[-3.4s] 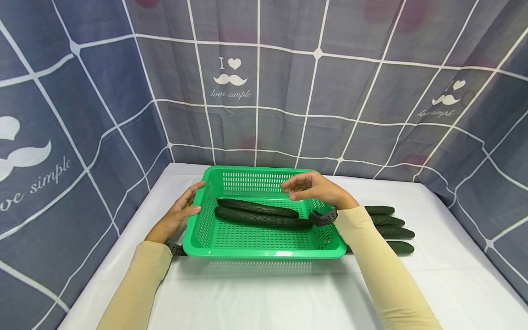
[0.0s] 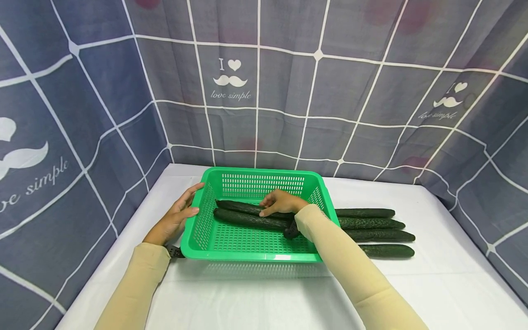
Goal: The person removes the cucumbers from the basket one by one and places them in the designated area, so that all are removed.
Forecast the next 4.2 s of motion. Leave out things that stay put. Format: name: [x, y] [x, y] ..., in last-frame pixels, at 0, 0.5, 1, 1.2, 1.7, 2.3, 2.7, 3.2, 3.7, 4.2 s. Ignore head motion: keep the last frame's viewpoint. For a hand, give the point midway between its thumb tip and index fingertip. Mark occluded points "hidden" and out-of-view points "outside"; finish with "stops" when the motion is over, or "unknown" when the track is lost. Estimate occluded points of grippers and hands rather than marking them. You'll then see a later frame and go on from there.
shorter dark green cucumber: [257, 210] [256, 210] [257, 208] [258, 205] [256, 198] [255, 196] [255, 192] [255, 186] [267, 186] [285, 187]
right hand: [257, 213] [258, 215] [257, 210] [257, 207] [255, 202] [255, 200] [256, 195] [261, 189] [278, 189] [298, 190]

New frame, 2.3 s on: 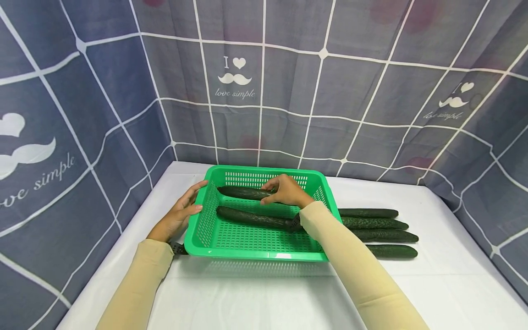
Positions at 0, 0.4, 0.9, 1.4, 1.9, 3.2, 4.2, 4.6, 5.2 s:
shorter dark green cucumber: [258, 194] [258, 190] [259, 185] [270, 185] [288, 186] [333, 212] [362, 234] [374, 239] [388, 252]
right hand: [258, 198] [259, 194] [264, 187] [282, 187] [302, 189] [347, 217] [374, 239] [386, 245] [403, 259]

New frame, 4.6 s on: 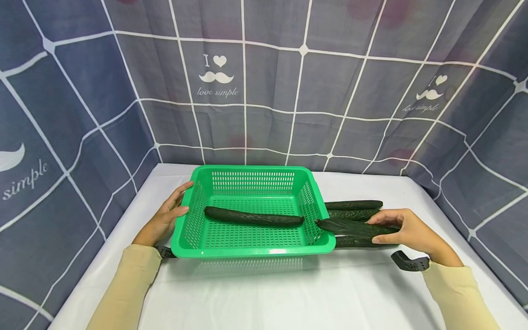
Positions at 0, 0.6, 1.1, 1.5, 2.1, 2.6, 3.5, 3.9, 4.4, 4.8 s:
shorter dark green cucumber: [359, 230] [373, 242] [373, 250] [360, 256] [353, 252] [350, 249] stops
right hand: [371, 235] [387, 247] [387, 257] [375, 262] [365, 259] [361, 256] [359, 253] [358, 252] [361, 247] [363, 231]

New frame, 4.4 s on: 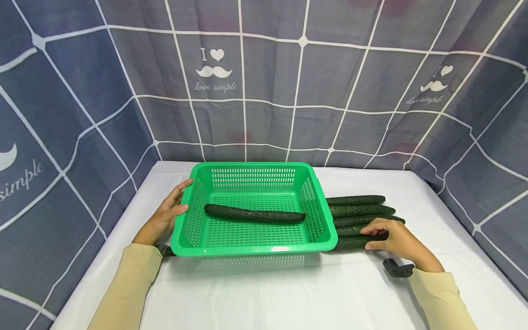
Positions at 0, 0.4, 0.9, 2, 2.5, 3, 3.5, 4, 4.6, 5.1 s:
shorter dark green cucumber: [355, 242] [379, 246] stops
right hand: [364, 243] [366, 227] [354, 222] [325, 196] [305, 189] [287, 185] [270, 181] [256, 183] [251, 201] [254, 214]

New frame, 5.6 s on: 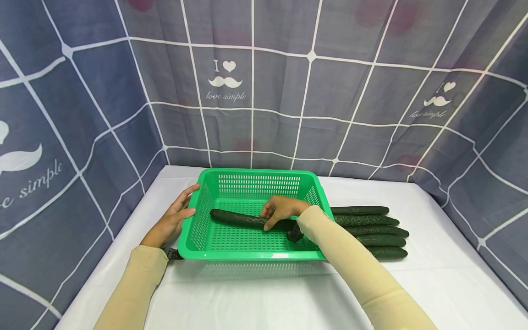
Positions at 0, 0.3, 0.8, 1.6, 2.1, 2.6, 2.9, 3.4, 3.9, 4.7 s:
long dark green cucumber: [259, 223] [259, 222] [260, 219] [260, 207] [258, 201] [259, 195] [262, 192] [274, 194] [290, 198] [313, 211]
right hand: [260, 226] [260, 227] [260, 225] [259, 211] [260, 205] [264, 198] [268, 194] [285, 196] [302, 200] [329, 214]

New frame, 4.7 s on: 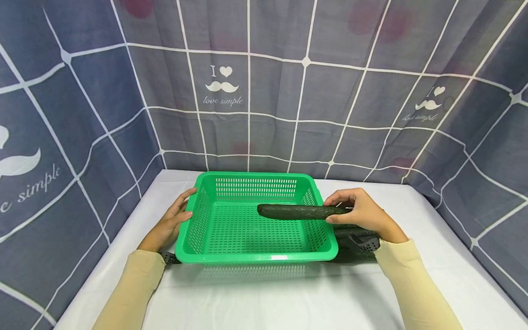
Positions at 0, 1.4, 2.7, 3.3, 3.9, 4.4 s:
long dark green cucumber: [309, 213] [350, 239] [380, 267] [367, 270] [360, 267] [361, 267]
right hand: [325, 215] [365, 244] [401, 271] [385, 275] [377, 272] [376, 276]

